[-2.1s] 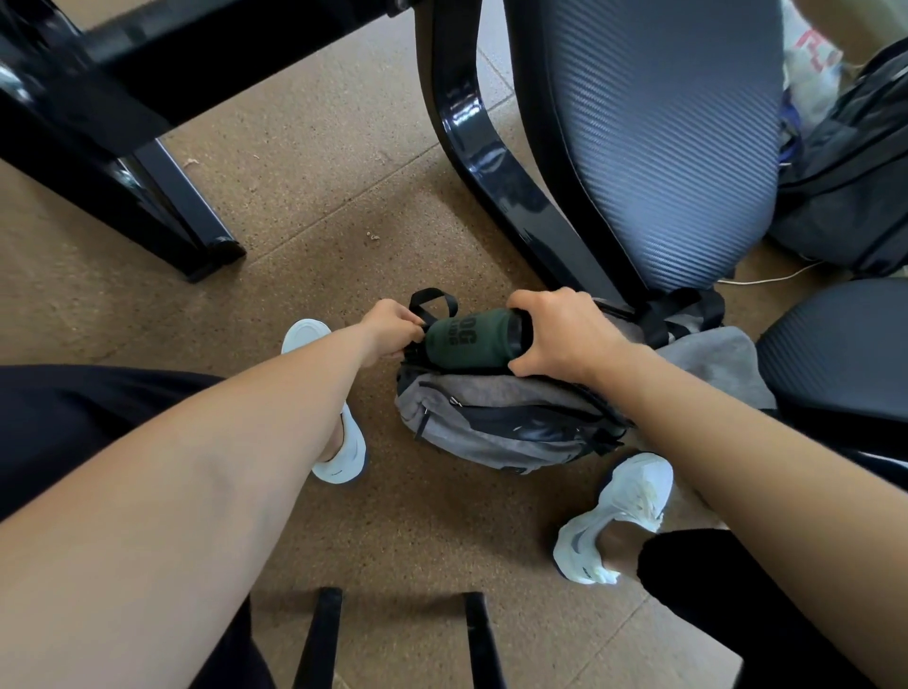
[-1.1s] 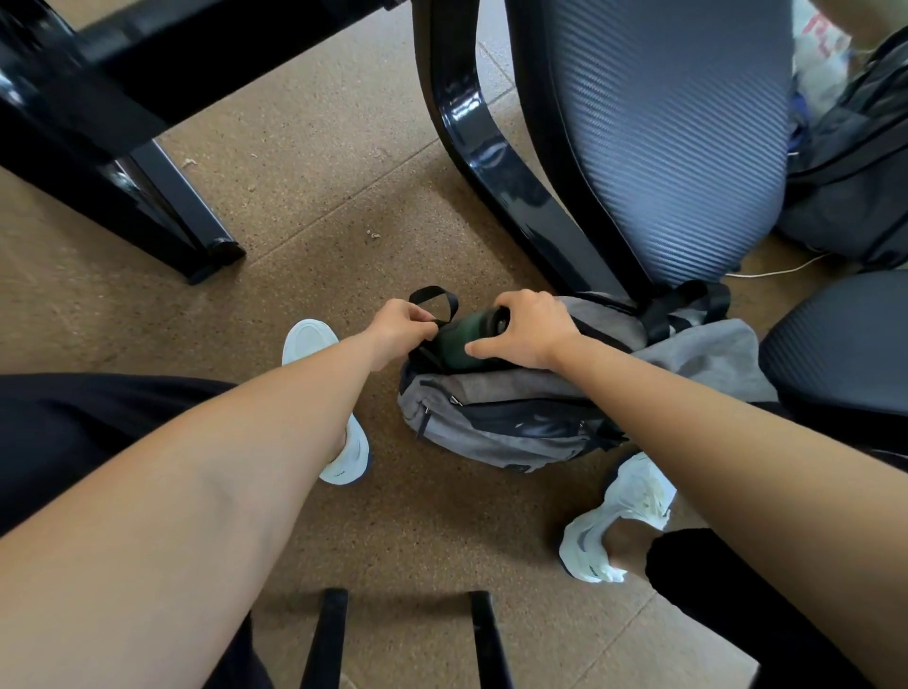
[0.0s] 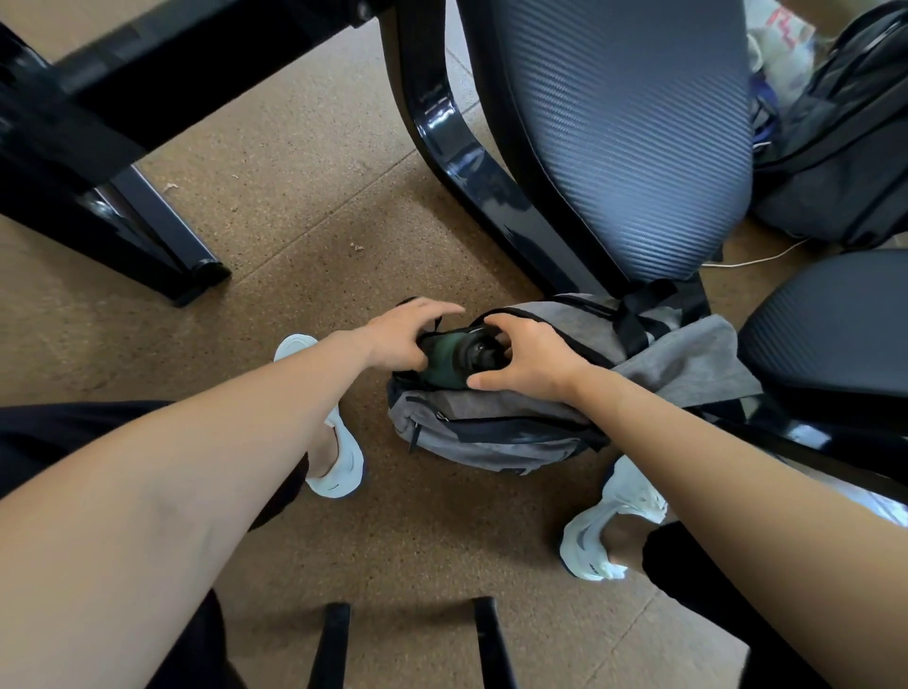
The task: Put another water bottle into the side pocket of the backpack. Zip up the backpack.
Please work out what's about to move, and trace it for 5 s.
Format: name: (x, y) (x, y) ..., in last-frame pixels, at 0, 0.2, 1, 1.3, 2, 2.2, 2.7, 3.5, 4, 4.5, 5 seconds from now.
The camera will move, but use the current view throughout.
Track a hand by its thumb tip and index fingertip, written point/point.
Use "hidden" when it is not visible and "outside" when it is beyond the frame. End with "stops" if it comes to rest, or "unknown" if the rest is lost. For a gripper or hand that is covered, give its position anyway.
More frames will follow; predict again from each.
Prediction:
dark green water bottle with black cap: (457, 357) (468, 350) (452, 323) (463, 335) (460, 369) (465, 367) (471, 368) (466, 358) (465, 369) (492, 346) (479, 367)
grey and black backpack: (539, 389) (546, 390) (546, 397) (552, 400) (554, 401) (558, 401) (558, 394) (563, 395) (563, 393) (570, 391) (596, 398)
left hand: (426, 366)/(459, 318) (456, 387)/(482, 332) (457, 353)/(462, 305) (471, 366)/(469, 321) (451, 404)/(466, 351) (456, 401)/(468, 346) (466, 393)/(485, 338) (476, 371)/(454, 327) (453, 389)/(470, 347) (488, 367)/(498, 330) (443, 350)/(464, 339)
right hand: (467, 382)/(484, 322) (518, 385)/(524, 344) (547, 328)/(545, 332) (548, 335)/(547, 340) (541, 346)/(539, 351) (545, 347)/(541, 337) (524, 315)/(517, 331) (538, 338)/(537, 332) (540, 324)/(541, 319) (639, 308)/(614, 312) (678, 278)/(632, 281)

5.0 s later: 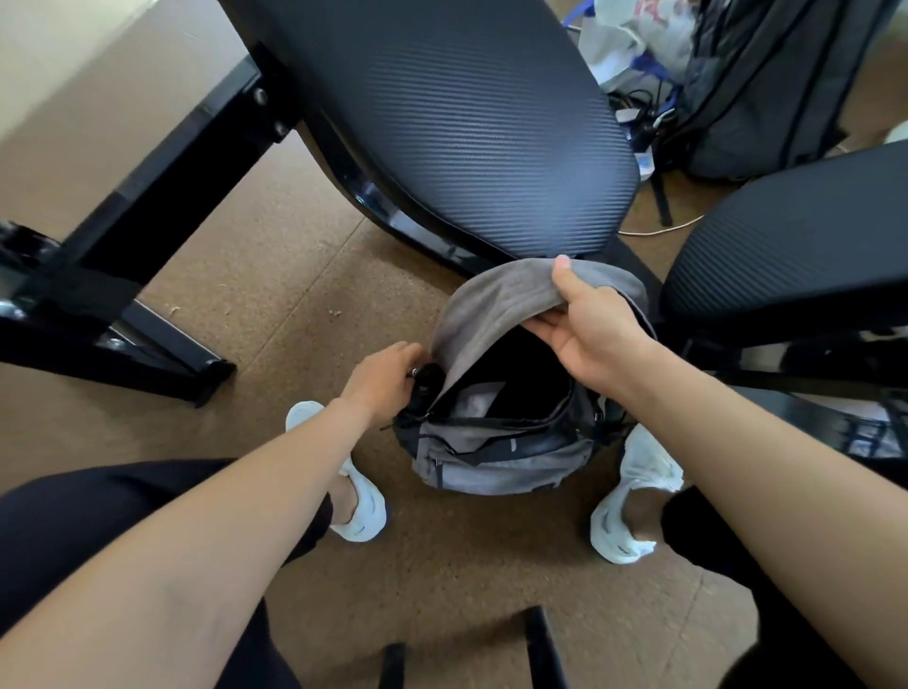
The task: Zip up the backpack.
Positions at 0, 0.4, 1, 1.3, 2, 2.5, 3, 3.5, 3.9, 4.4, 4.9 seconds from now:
grey and black backpack: (519, 381) (523, 383) (535, 386) (535, 386) (537, 387) (537, 386) (524, 383) (516, 371) (526, 374) (523, 376) (537, 385)
left hand: (409, 379)/(425, 364) (421, 418)/(418, 415) (418, 410)/(415, 415) (411, 402)/(409, 426) (422, 400)/(417, 422) (449, 357)/(444, 380) (490, 354)/(473, 373) (459, 330)/(472, 325) (461, 349)/(459, 344) (478, 331)/(478, 304) (606, 336)/(589, 309)
right hand: (555, 261)/(526, 274) (522, 309)/(518, 309) (535, 470)/(548, 465) (534, 465)/(538, 453) (545, 472)/(549, 467) (538, 413)/(543, 407) (467, 374)/(485, 372) (478, 327)/(495, 360) (507, 321)/(529, 358) (625, 284)/(624, 328) (627, 319)/(612, 326)

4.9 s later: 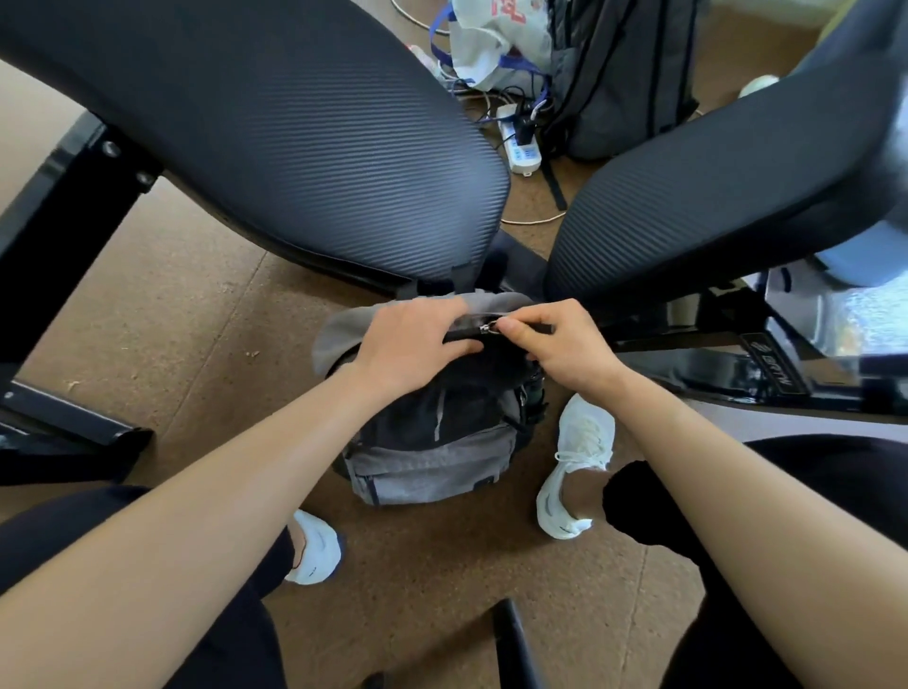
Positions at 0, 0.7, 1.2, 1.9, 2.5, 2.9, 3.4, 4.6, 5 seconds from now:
grey and black backpack: (431, 398) (427, 389) (426, 387) (415, 381) (409, 378) (411, 381) (420, 385) (401, 391) (404, 391)
left hand: (485, 338)/(468, 315) (437, 303)/(411, 307) (506, 316)/(496, 284) (470, 286)/(465, 272) (468, 295)/(463, 278) (447, 325)/(464, 285) (442, 328)/(462, 283) (338, 437)/(351, 435) (352, 438)/(359, 449)
right hand: (501, 319)/(490, 327) (520, 380)/(514, 403) (535, 371)/(525, 368) (535, 407)/(538, 420) (497, 400)/(494, 409) (506, 404)/(503, 410) (514, 299)/(521, 321) (335, 349)/(336, 321) (345, 356)/(353, 333)

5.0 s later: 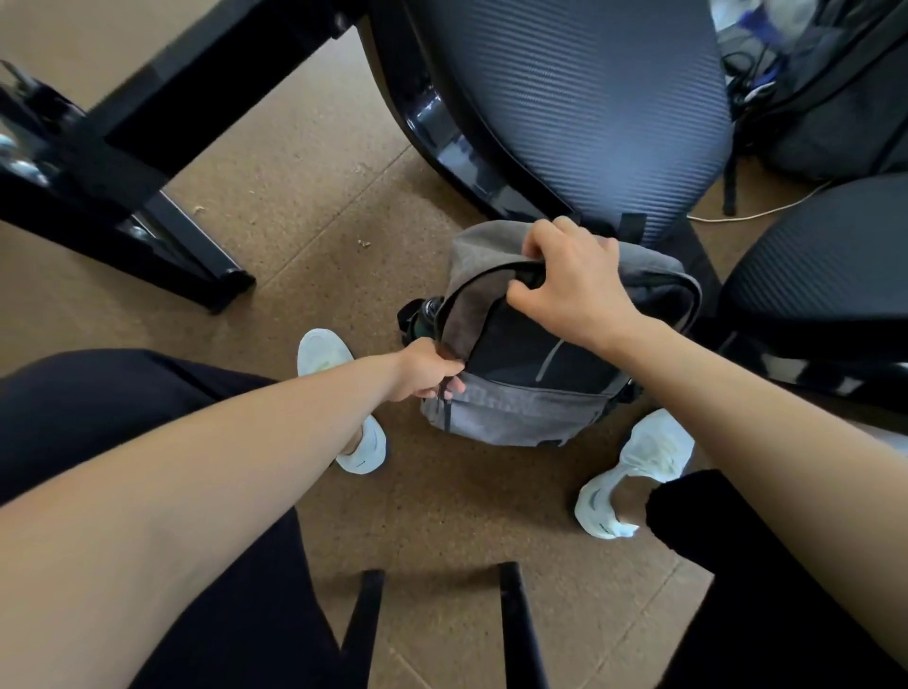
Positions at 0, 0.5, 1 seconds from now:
left hand: (459, 362)/(458, 374) (477, 318)/(475, 342) (496, 237)/(503, 277)
right hand: (512, 280)/(530, 261) (532, 301)/(532, 263) (571, 284)/(572, 258)

